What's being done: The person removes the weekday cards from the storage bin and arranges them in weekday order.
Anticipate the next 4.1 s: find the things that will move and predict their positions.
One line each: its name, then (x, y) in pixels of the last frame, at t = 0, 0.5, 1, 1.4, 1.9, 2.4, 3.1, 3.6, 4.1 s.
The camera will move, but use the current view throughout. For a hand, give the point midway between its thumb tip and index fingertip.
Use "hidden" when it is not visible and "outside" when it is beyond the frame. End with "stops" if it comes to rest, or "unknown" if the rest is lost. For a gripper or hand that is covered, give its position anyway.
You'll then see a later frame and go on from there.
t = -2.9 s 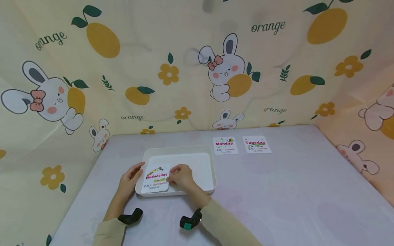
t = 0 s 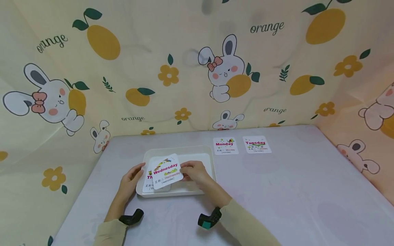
Wednesday flashcard: (166, 171) (171, 169) (180, 167) (189, 163) (197, 161) (206, 159) (219, 154) (230, 150) (245, 145)
right hand: (183, 169) (188, 169) (198, 166) (208, 163) (216, 160) (224, 159) (236, 155) (248, 150) (260, 147)

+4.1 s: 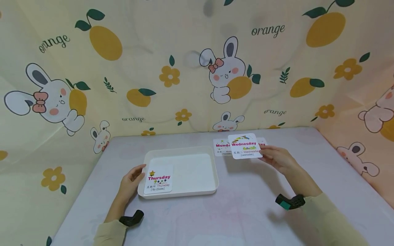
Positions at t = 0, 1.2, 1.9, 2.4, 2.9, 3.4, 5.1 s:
Wednesday flashcard: (245, 146) (268, 145) (278, 143) (285, 142) (288, 145) stops
right hand: (260, 149) (285, 147) unknown

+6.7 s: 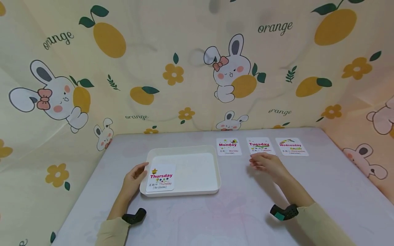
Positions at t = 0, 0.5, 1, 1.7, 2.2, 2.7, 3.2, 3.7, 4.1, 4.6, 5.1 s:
right hand: (254, 156) (232, 164) (215, 170) (193, 174) (184, 173) (180, 174) (180, 174) (174, 175) (174, 176) (176, 175) (178, 174)

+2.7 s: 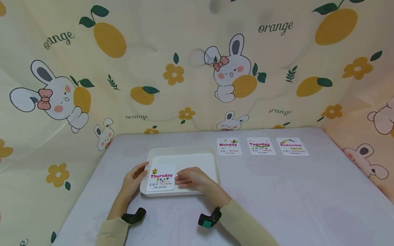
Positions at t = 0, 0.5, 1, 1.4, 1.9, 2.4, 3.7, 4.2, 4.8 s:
Thursday flashcard: (161, 178) (161, 177) (160, 178) (160, 178) (162, 177) (164, 176) (169, 173) (175, 175) (190, 172)
right hand: (181, 174) (180, 174) (174, 175) (174, 176) (176, 175) (178, 174) (186, 171) (192, 172) (208, 170)

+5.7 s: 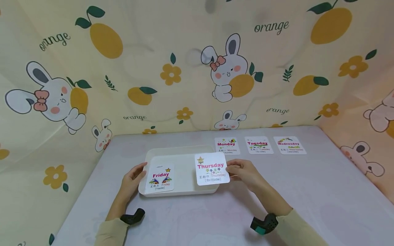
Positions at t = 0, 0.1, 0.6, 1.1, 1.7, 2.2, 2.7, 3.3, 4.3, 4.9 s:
Thursday flashcard: (212, 168) (215, 169) (224, 165) (231, 163) (233, 166) (233, 170) stops
right hand: (229, 167) (231, 167) (241, 163) (246, 163) (248, 165) (247, 169) (247, 170) (249, 172) (243, 170) (222, 175)

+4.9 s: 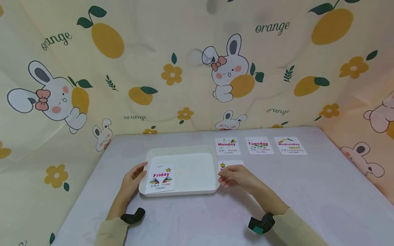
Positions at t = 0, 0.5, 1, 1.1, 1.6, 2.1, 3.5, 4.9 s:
right hand: (223, 175) (206, 177) (194, 175) (192, 175) (184, 176) (180, 176) (179, 172) (174, 172)

